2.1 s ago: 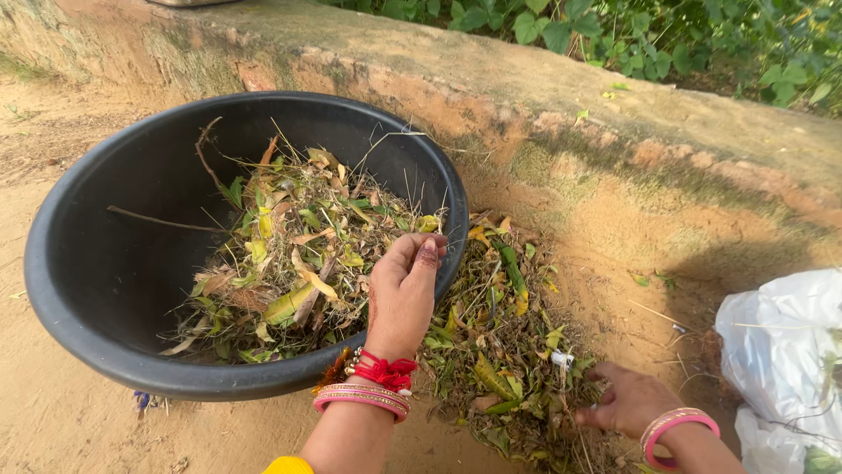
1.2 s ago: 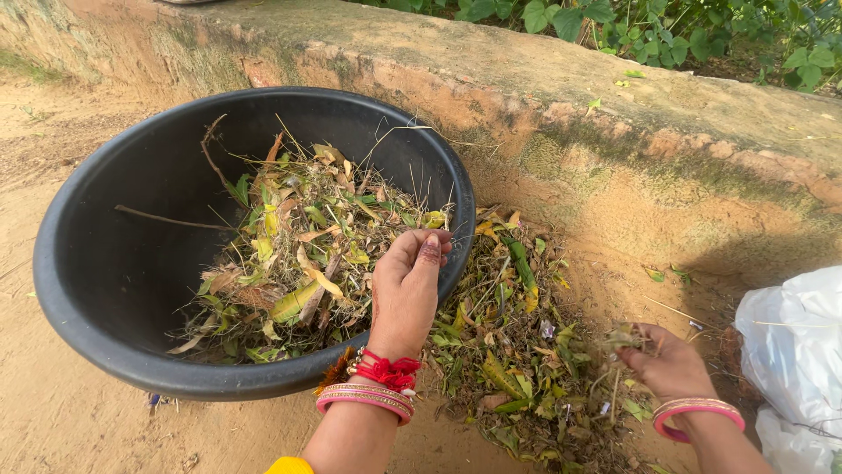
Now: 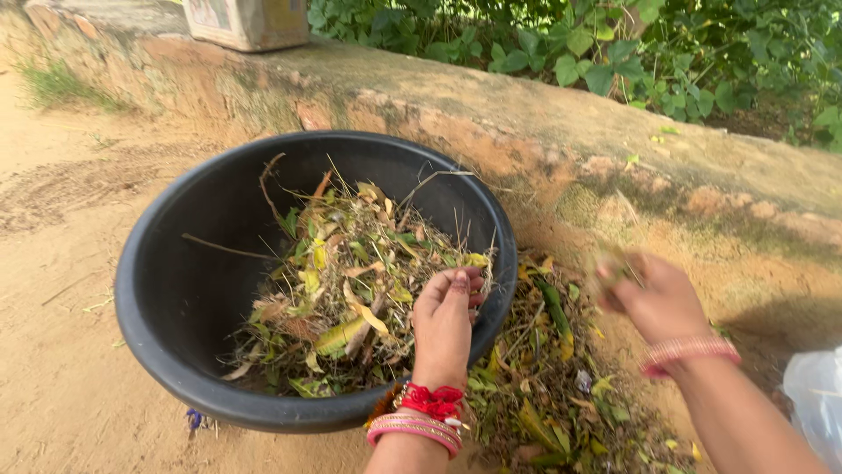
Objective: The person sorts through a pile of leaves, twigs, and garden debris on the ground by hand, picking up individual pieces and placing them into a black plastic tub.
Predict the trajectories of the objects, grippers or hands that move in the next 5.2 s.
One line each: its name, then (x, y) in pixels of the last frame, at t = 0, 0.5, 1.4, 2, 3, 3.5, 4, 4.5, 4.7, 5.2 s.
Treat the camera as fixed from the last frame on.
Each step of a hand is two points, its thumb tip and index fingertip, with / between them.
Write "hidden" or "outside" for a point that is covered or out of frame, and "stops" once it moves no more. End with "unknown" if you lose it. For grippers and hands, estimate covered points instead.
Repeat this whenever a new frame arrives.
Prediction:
handful of dry grass and leaves: (613, 267) (407, 272) hidden hidden hidden hidden hidden hidden hidden hidden
handful of yellow-green leaves: hidden hidden (533, 423) (536, 427) (582, 232) hidden hidden hidden hidden hidden
left hand: (463, 274)/(477, 274) (450, 273)/(467, 271) (470, 281)/(485, 280) (473, 279)/(488, 279) (465, 279)/(479, 276) (464, 279)/(479, 277) (468, 281)/(484, 282) (471, 281)/(486, 281) (473, 279)/(487, 280) (480, 276)/(495, 276)
right hand: (600, 272)/(602, 271) (472, 234)/(476, 208) (538, 453)/(542, 424) (535, 454)/(548, 420) (572, 236)/(577, 227) (540, 280)/(534, 278) (626, 411)/(626, 400) (571, 416)/(581, 402) (590, 401)/(592, 389) (575, 393)/(581, 364)

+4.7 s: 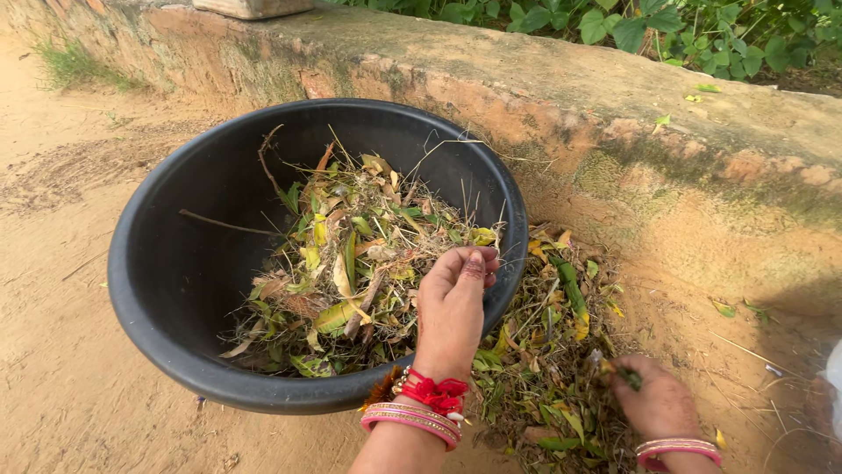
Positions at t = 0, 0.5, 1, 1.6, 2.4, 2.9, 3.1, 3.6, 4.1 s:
white and purple wrapper with leaf bits: hidden hidden (609, 362) (627, 274) (306, 271) stops
left hand: (478, 255)/(494, 256) (486, 252)/(503, 251) (489, 249)/(506, 249) (477, 249)/(494, 251) (464, 238)/(478, 239) (489, 283)/(457, 241) (599, 385)/(592, 341) (578, 466)/(560, 371) (575, 460)/(579, 443)
right hand: (610, 382)/(612, 370) (594, 374)/(601, 344) (609, 369)/(614, 353) (640, 280)/(631, 272) (507, 170)/(499, 172) (704, 386)/(676, 380) (672, 408)/(661, 389) outside/(657, 416) outside/(654, 415)

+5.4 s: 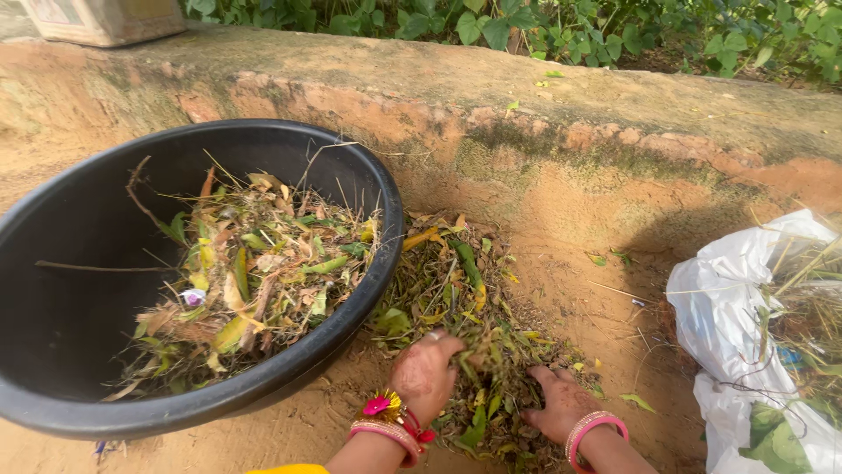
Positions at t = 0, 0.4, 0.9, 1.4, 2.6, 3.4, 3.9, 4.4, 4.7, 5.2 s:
handful of green and brown leaves: (479, 349) (457, 292) (256, 255) (266, 266) hidden hidden hidden hidden hidden hidden
left hand: (448, 369)/(459, 353) (444, 326)/(450, 304) (269, 277)/(260, 263) (285, 295)/(267, 263) (295, 261)/(290, 226) (450, 365)/(462, 349) (422, 384)/(434, 356) (416, 389)/(423, 361) (439, 411)/(433, 365) (462, 413)/(479, 405)
right hand: (526, 419)/(533, 374) (530, 413)/(531, 373) (565, 409)/(525, 378) (551, 399)/(523, 369) (556, 401)/(527, 371) (546, 402)/(523, 369) (538, 396)/(522, 364) (534, 386)/(527, 373) stops

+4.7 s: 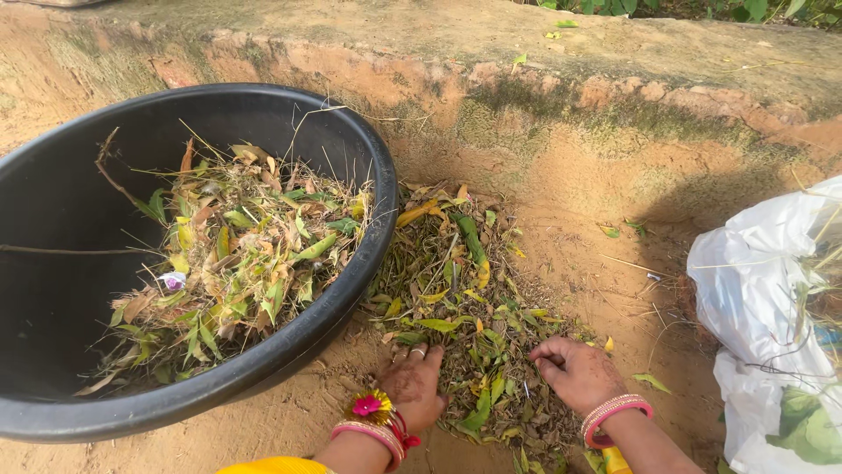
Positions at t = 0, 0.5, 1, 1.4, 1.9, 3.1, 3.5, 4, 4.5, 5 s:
handful of mixed dry leaves: hidden hidden (481, 356) (474, 350) (469, 327) (207, 242) (196, 255) hidden hidden hidden
left hand: (444, 394)/(436, 346) (468, 396)/(485, 387) (448, 394)/(474, 362) (446, 388)/(463, 364) (447, 364)/(457, 331) (230, 267)/(209, 246) (217, 279)/(205, 257) (288, 265)/(274, 233) (351, 272)/(356, 253) (418, 331)/(435, 311)
right hand: (540, 362)/(535, 356) (540, 361)/(536, 356) (540, 364)/(536, 359) (542, 362)/(537, 357) (542, 360)/(537, 353) (554, 373)/(534, 347) stops

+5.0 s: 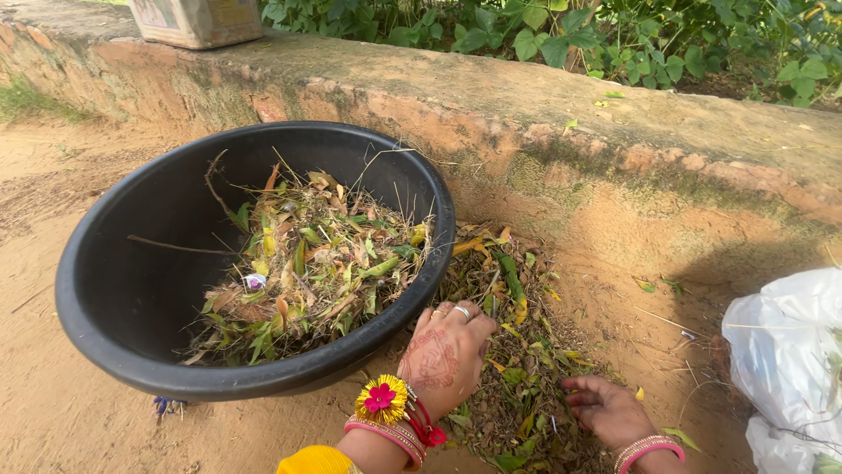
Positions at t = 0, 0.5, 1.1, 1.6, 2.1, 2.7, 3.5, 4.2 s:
handful of leaves and twigs: hidden hidden hidden hidden (536, 401) (534, 394) (533, 382) (512, 340)
left hand: (474, 347)/(490, 332) (489, 403)/(499, 390) (526, 466)/(545, 423) (527, 453)/(531, 428) (522, 455)/(535, 432) (525, 458)/(534, 444) (516, 432)/(529, 410) (518, 362)/(513, 350)
right hand: (584, 419)/(565, 385) (580, 416)/(567, 382) (582, 412)/(568, 378) (576, 397)/(567, 387) (577, 394)/(574, 391) (579, 395)/(576, 389) (579, 389)/(575, 385) (582, 388)/(577, 384)

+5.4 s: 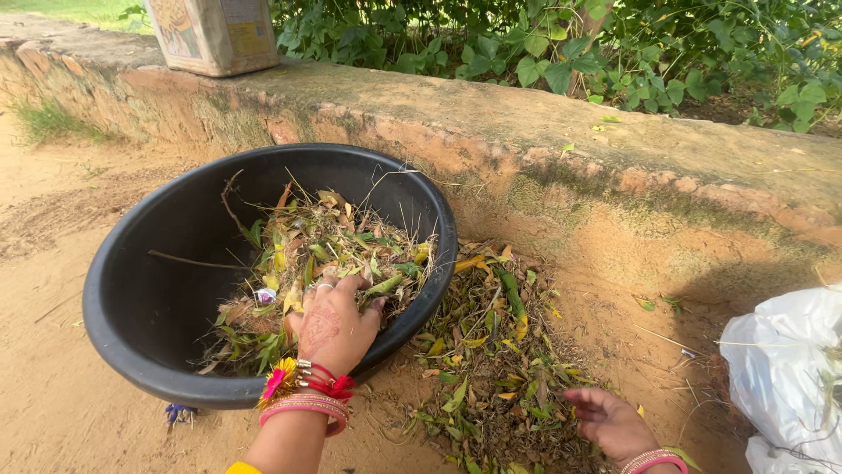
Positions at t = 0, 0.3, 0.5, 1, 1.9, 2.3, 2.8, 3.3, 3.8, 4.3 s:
narrow yellow leaf: hidden hidden hidden hidden hidden hidden hidden (521, 344) (443, 243) hidden
left hand: (378, 306)/(362, 285) (383, 308)/(370, 297) (388, 308)/(377, 296) (400, 295)/(394, 299) (411, 299)/(400, 302) (411, 298)/(402, 299) (412, 296)/(401, 298) (412, 298)/(399, 300) (425, 326)/(402, 312) (426, 330)/(406, 307)
right hand: (578, 428)/(568, 395) (580, 427)/(568, 396) (580, 416)/(573, 394) (581, 385)/(584, 375) (439, 441)/(442, 410) (504, 429)/(492, 409) (493, 398)/(509, 361) (528, 350)/(543, 352) (452, 264)/(463, 259) (494, 283)/(495, 279)

